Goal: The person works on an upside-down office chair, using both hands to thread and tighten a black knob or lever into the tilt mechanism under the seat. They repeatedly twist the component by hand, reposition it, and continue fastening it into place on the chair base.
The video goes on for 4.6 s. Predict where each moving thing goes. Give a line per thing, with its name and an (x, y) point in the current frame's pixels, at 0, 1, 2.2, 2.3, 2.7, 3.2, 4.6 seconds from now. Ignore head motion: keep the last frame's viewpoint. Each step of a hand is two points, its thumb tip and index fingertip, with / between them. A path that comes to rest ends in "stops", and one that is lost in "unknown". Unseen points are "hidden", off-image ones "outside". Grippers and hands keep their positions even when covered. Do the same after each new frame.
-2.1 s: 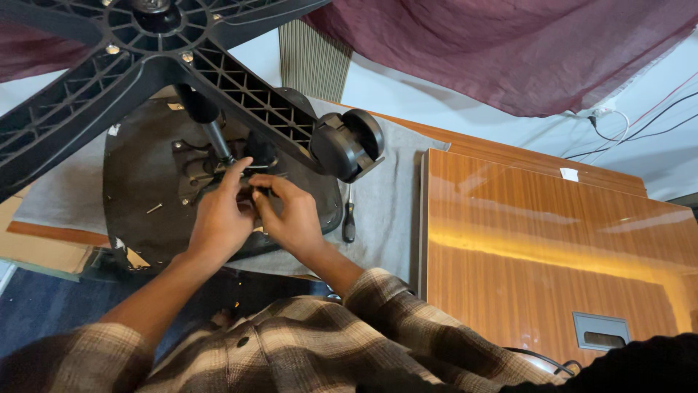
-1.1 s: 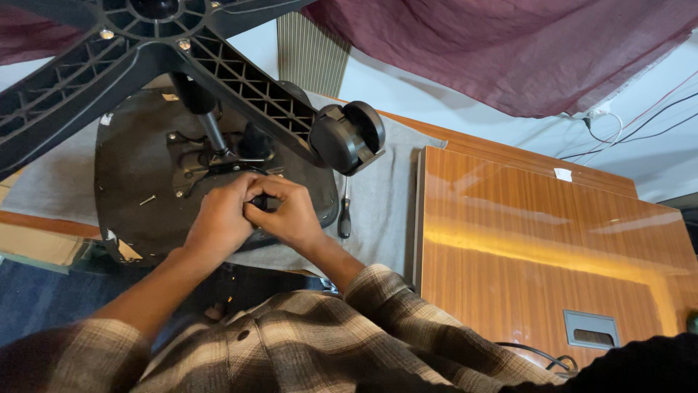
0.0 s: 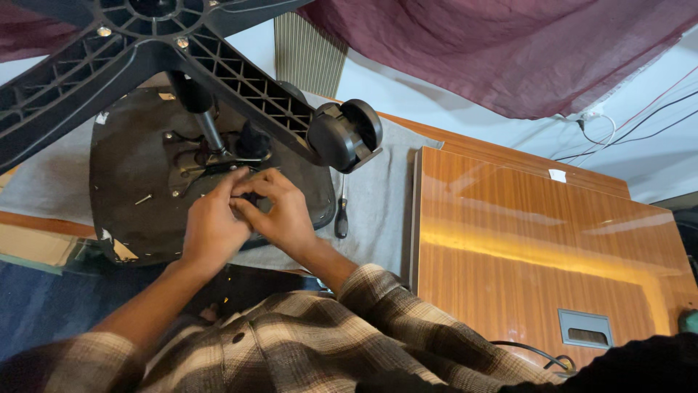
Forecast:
small black knob: (250, 203) (244, 203) (241, 203) (242, 197) (240, 197) (238, 200) (235, 203)
right hand: (236, 204)/(241, 186) (235, 211)/(235, 191) (245, 196)/(242, 178) (250, 194)/(247, 175) (245, 194)/(242, 175) (242, 201)/(244, 185) (240, 203)/(239, 187)

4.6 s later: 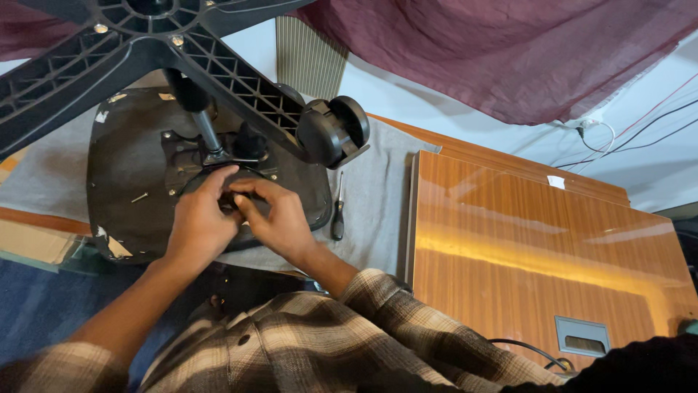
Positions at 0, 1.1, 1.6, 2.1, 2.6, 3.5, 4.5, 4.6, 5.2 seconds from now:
left hand: (237, 208)/(234, 168) (251, 204)/(250, 166) (244, 208)/(238, 173) (232, 203)/(219, 161) (237, 214)/(228, 169) (238, 208)/(230, 169) (242, 202)/(245, 169) (243, 209)/(245, 167) (235, 208)/(235, 170)

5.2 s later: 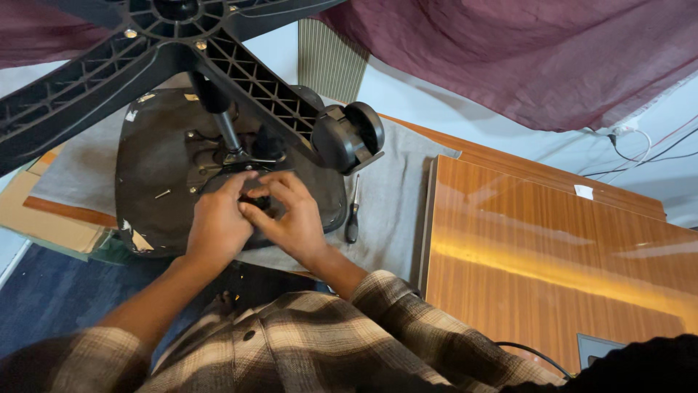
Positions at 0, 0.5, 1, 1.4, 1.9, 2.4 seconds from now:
small black knob: (254, 202) (251, 202) (249, 194) (248, 192) (221, 198) (199, 206)
left hand: (252, 208)/(254, 171) (258, 207)/(247, 171) (261, 200)/(248, 161) (262, 204)/(249, 164) (240, 204)/(223, 165) (221, 207)/(205, 188)
right hand: (249, 206)/(256, 190) (253, 202)/(257, 187) (250, 198)/(249, 182) (254, 197)/(251, 182) (277, 213)/(281, 205) (269, 225)/(277, 223)

